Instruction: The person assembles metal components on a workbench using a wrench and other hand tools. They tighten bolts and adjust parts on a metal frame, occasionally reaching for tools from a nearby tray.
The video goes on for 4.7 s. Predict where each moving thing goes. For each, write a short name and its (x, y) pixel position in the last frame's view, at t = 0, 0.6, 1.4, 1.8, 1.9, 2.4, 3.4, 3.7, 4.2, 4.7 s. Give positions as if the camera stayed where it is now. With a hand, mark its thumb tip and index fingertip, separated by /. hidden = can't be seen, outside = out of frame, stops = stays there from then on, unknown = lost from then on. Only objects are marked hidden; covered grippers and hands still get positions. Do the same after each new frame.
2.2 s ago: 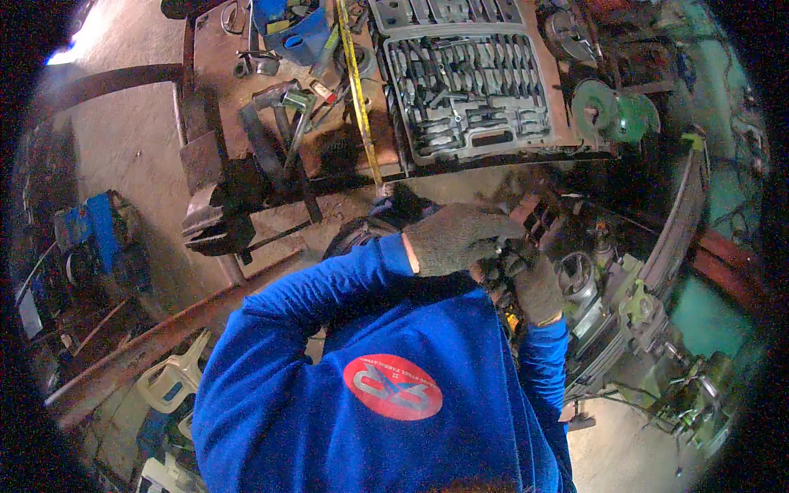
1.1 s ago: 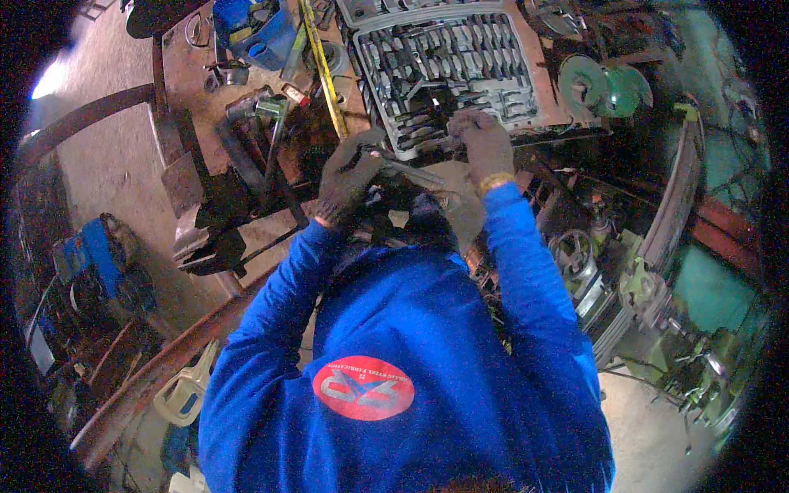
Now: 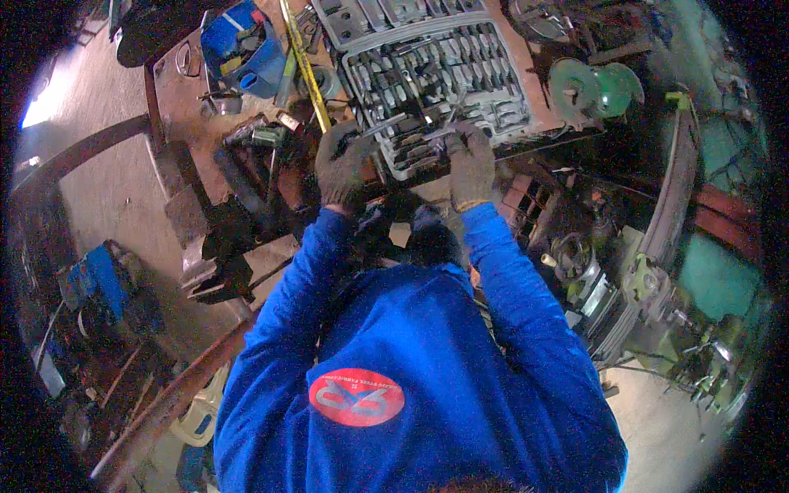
steel clamp bolt with nut and plate: (449, 126) (486, 166) (488, 174) (490, 178) (495, 178) (530, 191) (617, 258) (627, 281) (661, 275) (667, 278)
left hand: (364, 141)/(358, 129) (446, 130)/(435, 102) (501, 183)/(504, 147) (496, 196)/(513, 167) (487, 202)/(502, 179) (530, 211)/(543, 182) (616, 268)/(622, 264) (621, 284)/(620, 284) (655, 283)/(657, 274) (660, 280)/(660, 278)
right hand: (452, 137)/(456, 128) (488, 199)/(486, 183) (504, 213)/(498, 202) (506, 215)/(513, 205) (509, 219)/(517, 207) (540, 235)/(538, 220) (601, 287)/(612, 277) (629, 314)/(627, 298) (659, 309)/(656, 297) (669, 304)/(665, 295)

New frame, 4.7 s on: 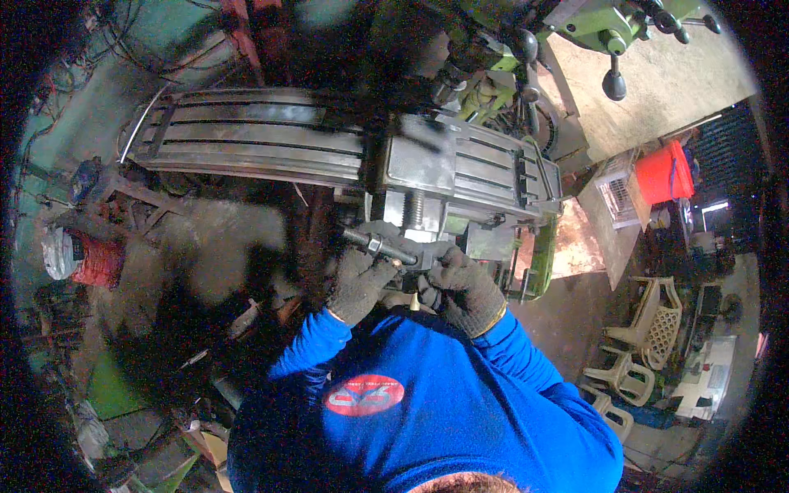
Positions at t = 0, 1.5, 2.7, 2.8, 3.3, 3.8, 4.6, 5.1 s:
steel clamp bolt with nut and plate: (392, 251) (375, 218) (422, 249) (423, 249) (454, 253) (448, 245) (422, 232) (419, 233)
left hand: (400, 259)/(394, 238) (379, 230)/(387, 211) (409, 252)/(412, 251) (408, 256)/(414, 252) (414, 264)/(425, 258) (416, 262)/(423, 254) (387, 250)/(398, 223) (394, 245)/(390, 221)
right hand: (439, 266)/(422, 260) (436, 214)/(432, 193) (446, 219)/(434, 219) (451, 220)/(438, 220) (468, 246)/(470, 236) (466, 237)/(469, 223) (450, 232)/(440, 210) (432, 251)/(429, 228)

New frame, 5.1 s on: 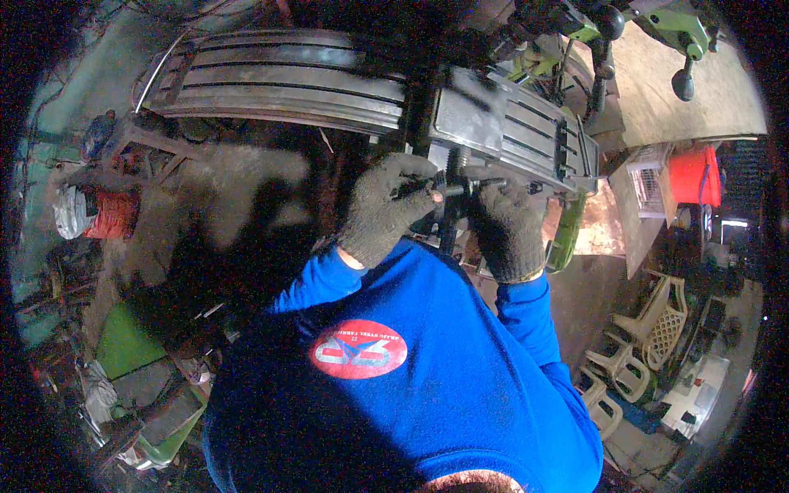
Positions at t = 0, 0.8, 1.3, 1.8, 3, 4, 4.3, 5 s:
steel clamp bolt with nut and plate: (459, 190) (459, 202) (460, 201) (472, 201) (486, 201) (472, 194) (471, 208) (439, 206)
left hand: (432, 199)/(429, 174) (432, 212)/(446, 175) (429, 205)/(435, 171) (444, 223)/(449, 168) (457, 216)/(463, 176) (438, 183)/(450, 181) (447, 207)/(452, 189) (400, 209)/(404, 203)
right hand: (469, 210)/(469, 186) (481, 202)/(475, 186) (474, 215)/(483, 192) (512, 196)/(484, 181) (524, 202)/(501, 183) (505, 202)/(504, 186) (503, 213)/(500, 196) (498, 198)/(475, 180)

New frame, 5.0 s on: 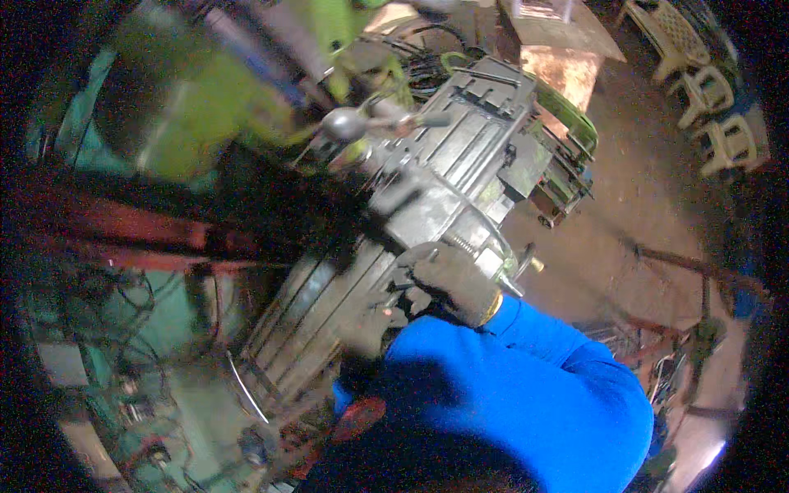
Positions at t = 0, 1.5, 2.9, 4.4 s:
steel clamp bolt with nut and plate: (407, 290) (293, 329) (269, 349) (313, 288)
left hand: (396, 304)/(397, 294) (308, 355)/(298, 349) (306, 345)/(299, 340) (287, 351)/(278, 344)
right hand: (419, 267)/(404, 259) (306, 336)/(273, 338) (272, 359)/(262, 354) (328, 291)/(316, 285)

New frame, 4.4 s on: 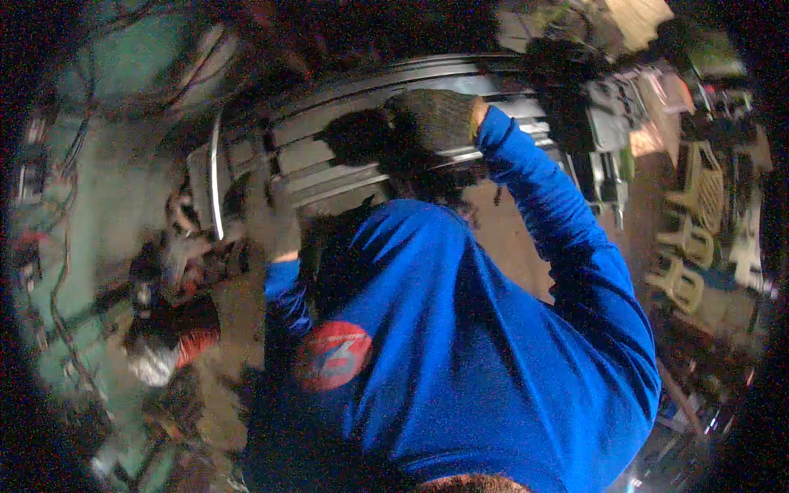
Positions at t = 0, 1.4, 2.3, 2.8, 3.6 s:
steel clamp bolt with nut and plate: (390, 113) (519, 83) (505, 107) (497, 107) (534, 107)
left hand: (283, 178)/(271, 165) (511, 113)/(502, 85) (496, 114)/(500, 94) (481, 110)/(489, 91) (520, 101)/(527, 92)
right hand: (409, 127)/(393, 113) (534, 83)/(526, 72) (537, 162)/(538, 151) (526, 144)/(530, 132) (534, 115)/(536, 107)

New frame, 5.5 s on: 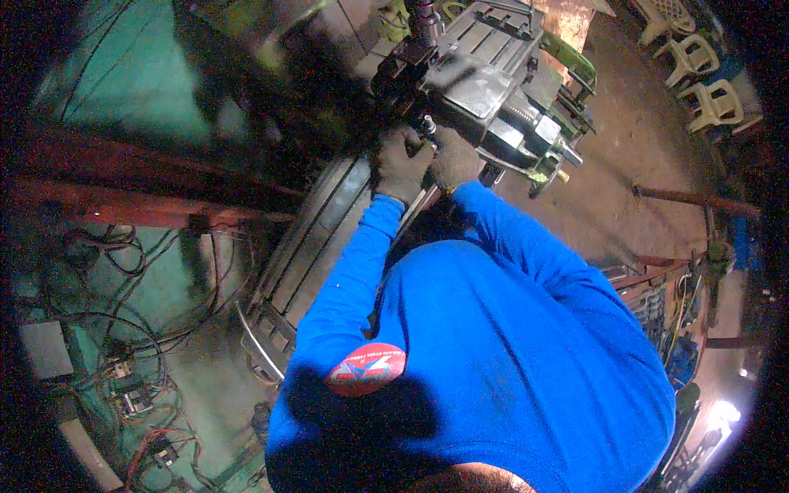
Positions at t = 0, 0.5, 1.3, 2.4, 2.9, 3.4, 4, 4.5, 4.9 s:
left hand: (434, 148)/(420, 127) (431, 140)/(419, 128) (439, 137)/(412, 112) (427, 133)/(404, 108) (432, 133)/(407, 99) (435, 131)/(409, 100) (436, 133)/(408, 99) (433, 132)/(406, 101) (430, 141)/(404, 102)

